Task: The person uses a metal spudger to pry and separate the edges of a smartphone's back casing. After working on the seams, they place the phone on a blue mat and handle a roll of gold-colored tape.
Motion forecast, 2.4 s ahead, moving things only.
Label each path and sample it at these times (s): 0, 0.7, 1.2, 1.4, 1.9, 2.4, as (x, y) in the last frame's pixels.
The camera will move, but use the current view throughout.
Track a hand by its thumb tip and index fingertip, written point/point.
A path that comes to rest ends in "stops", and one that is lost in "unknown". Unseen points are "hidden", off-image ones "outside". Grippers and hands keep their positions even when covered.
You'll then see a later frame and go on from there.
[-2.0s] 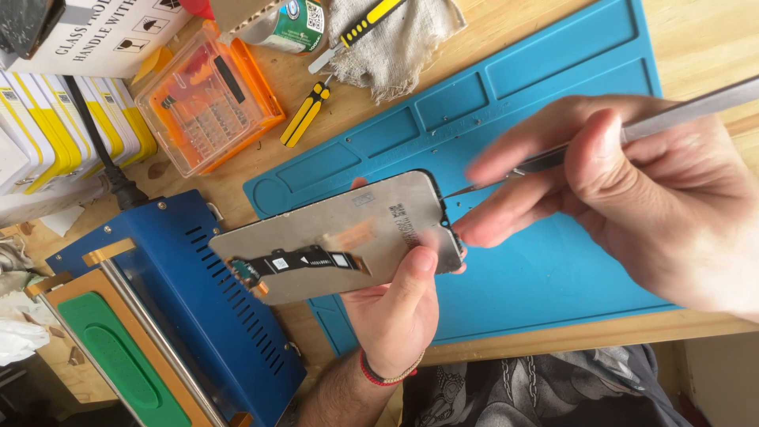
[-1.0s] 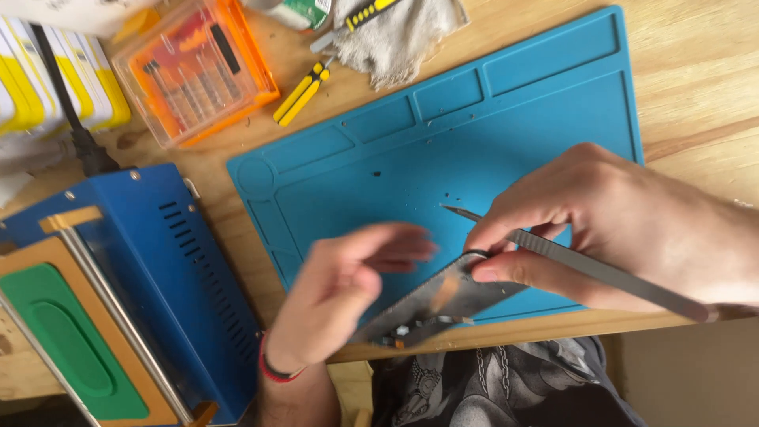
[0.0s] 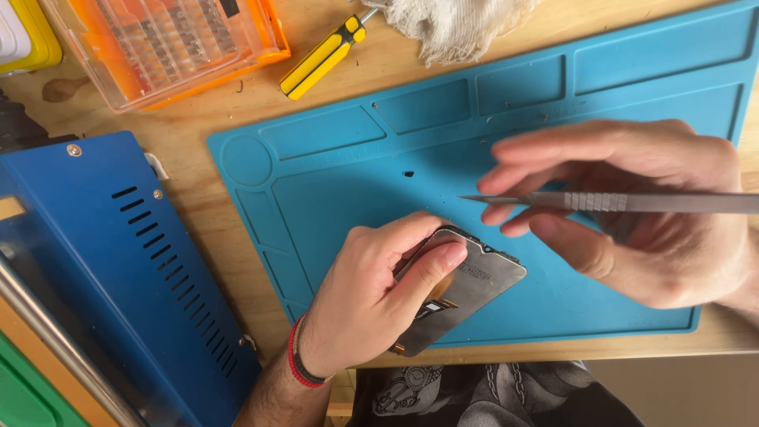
smartphone display panel: (451, 288) (448, 280) (454, 274) (458, 275) stops
metal scalpel-like spudger: (629, 203) (589, 171) (588, 160) (588, 148) (593, 160) (585, 158)
left hand: (460, 245)/(429, 278) (452, 243)/(458, 252) (456, 239)/(456, 255) (459, 238)/(456, 261) (461, 237)/(439, 272) (462, 243)/(459, 262)
right hand: (529, 218)/(505, 158) (493, 225)/(494, 207) (497, 225)/(501, 203) (495, 223)/(497, 205) (502, 225)/(502, 208) (498, 237)/(502, 218)

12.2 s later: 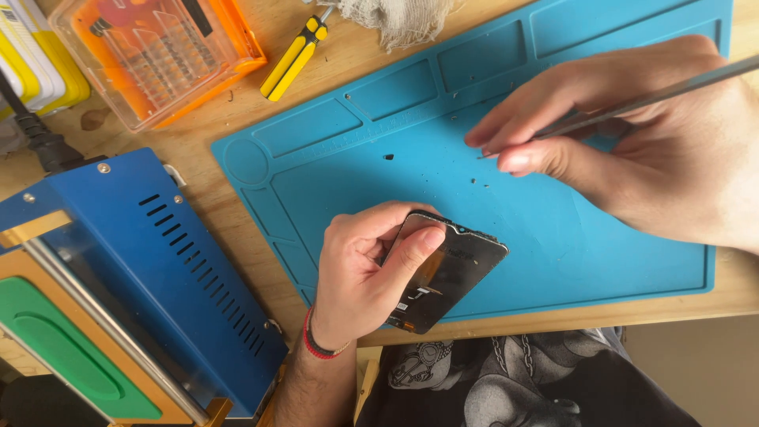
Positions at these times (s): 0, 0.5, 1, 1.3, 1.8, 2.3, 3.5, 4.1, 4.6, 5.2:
smartphone display panel: (441, 268) (423, 270) (428, 271) (422, 278) (416, 282) (419, 287) (465, 304) (431, 278) (430, 278) (454, 255)
metal scalpel-like spudger: (623, 109) (565, 109) (568, 204) (551, 223) (582, 166) (523, 234) (533, 203) (592, 156) (590, 135) (700, 101)
left hand: (439, 229)/(441, 236) (418, 221)/(422, 236) (421, 229)/(428, 235) (413, 240)/(418, 243) (414, 250)/(418, 248) (417, 254)/(421, 254) (484, 285)/(467, 293) (432, 221)/(406, 194) (403, 225)/(391, 222) (497, 279)/(415, 231)
right hand: (496, 162)/(498, 153) (498, 208)/(507, 186) (488, 238)/(496, 230) (489, 253)/(491, 251) (523, 198)/(520, 206) (491, 254)/(495, 249) (483, 261)/(479, 231) (559, 157)/(485, 171) outside/(611, 124) (680, 130)/(607, 53)

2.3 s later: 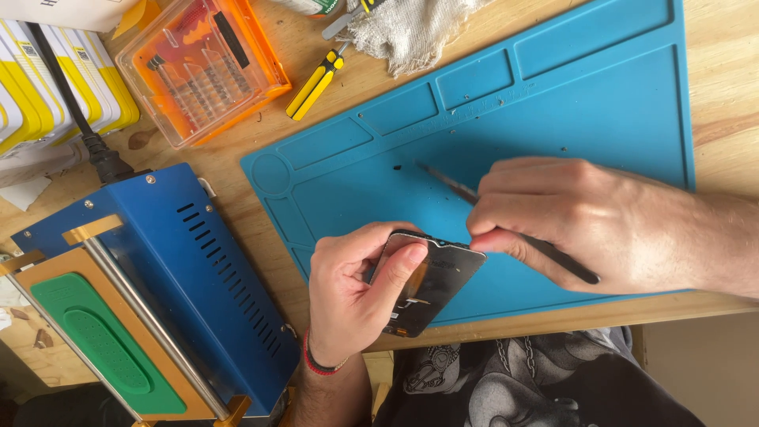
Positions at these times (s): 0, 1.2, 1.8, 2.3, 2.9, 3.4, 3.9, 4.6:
smartphone display panel: (422, 280) (465, 295) (432, 269) (431, 268) (455, 252) (473, 261) (469, 251) (468, 261)
metal scalpel-like spudger: (510, 224) (517, 195) (564, 153) (562, 137) (637, 102) (649, 87) (573, 93) (585, 122)
left hand: (419, 246)/(424, 249) (479, 273)/(465, 283) (431, 215)/(408, 193) (407, 221)/(396, 219) (496, 277)/(419, 231) (500, 276)/(442, 227) (489, 289)/(449, 222) (456, 261)/(450, 272)
right hand: (482, 241)/(487, 239) (476, 248)/(472, 222) (536, 155)/(476, 171) (697, 102)/(581, 128) (620, 124)/(564, 68) (626, 100)/(553, 61) (555, 104)/(570, 97) (539, 167)/(522, 155)

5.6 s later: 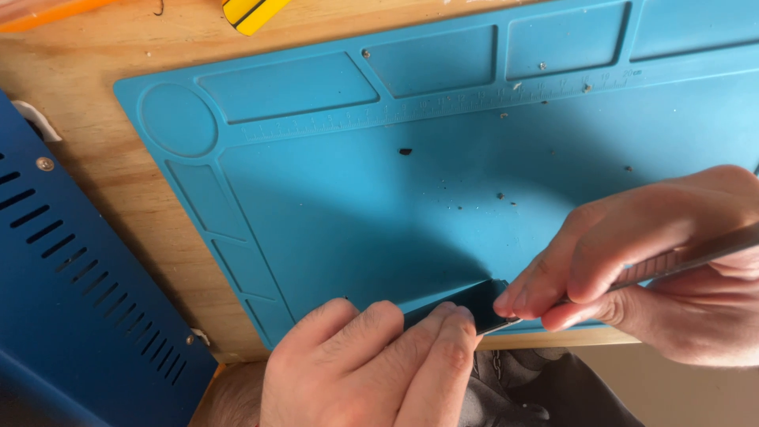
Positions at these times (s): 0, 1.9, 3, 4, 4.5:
smartphone display panel: (457, 311) (427, 302) (434, 305) (427, 297) (425, 295)
metal scalpel-like spudger: (646, 270) (662, 295) (674, 317) (649, 310) (650, 310)
left hand: (456, 310)/(454, 317) (434, 319)/(433, 314) (443, 316)/(432, 316) (410, 302)/(424, 307) (410, 297)/(420, 302)
right hand: (565, 311)/(572, 307) (619, 344)/(562, 348) (538, 286)/(531, 307) (597, 340)/(573, 307) (652, 319)/(579, 307)

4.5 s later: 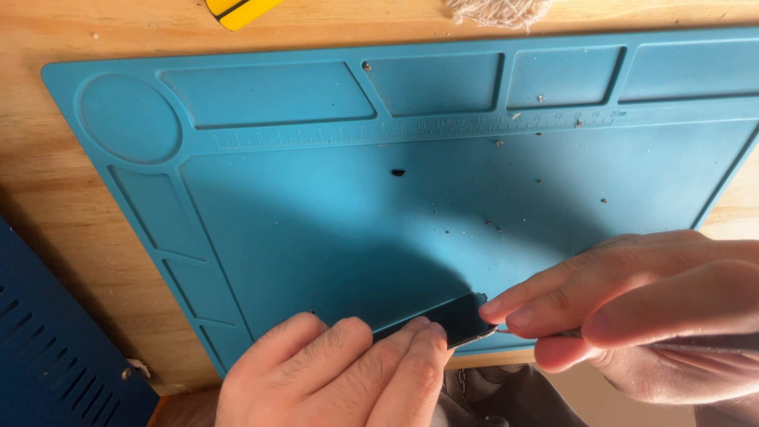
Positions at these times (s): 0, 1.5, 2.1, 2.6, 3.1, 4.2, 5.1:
smartphone display panel: (434, 324) (423, 306) (421, 304) (399, 303) (382, 287) (425, 322) (436, 283)
metal scalpel-like spudger: (652, 340) (601, 230) (594, 217) (670, 170) outside outside (557, 141)
left hand: (420, 326)/(425, 329) (434, 275)/(420, 283) (428, 273)/(418, 280) (403, 270)/(389, 274) (395, 257)/(382, 245) (428, 321)/(348, 216) (472, 272)/(429, 225)
right hand: (654, 349)/(584, 335) (489, 252)/(508, 237) (478, 252)/(498, 238) (524, 241)/(538, 237) (600, 234)/(691, 194) (688, 186)/(676, 214) (558, 182)/(605, 217)

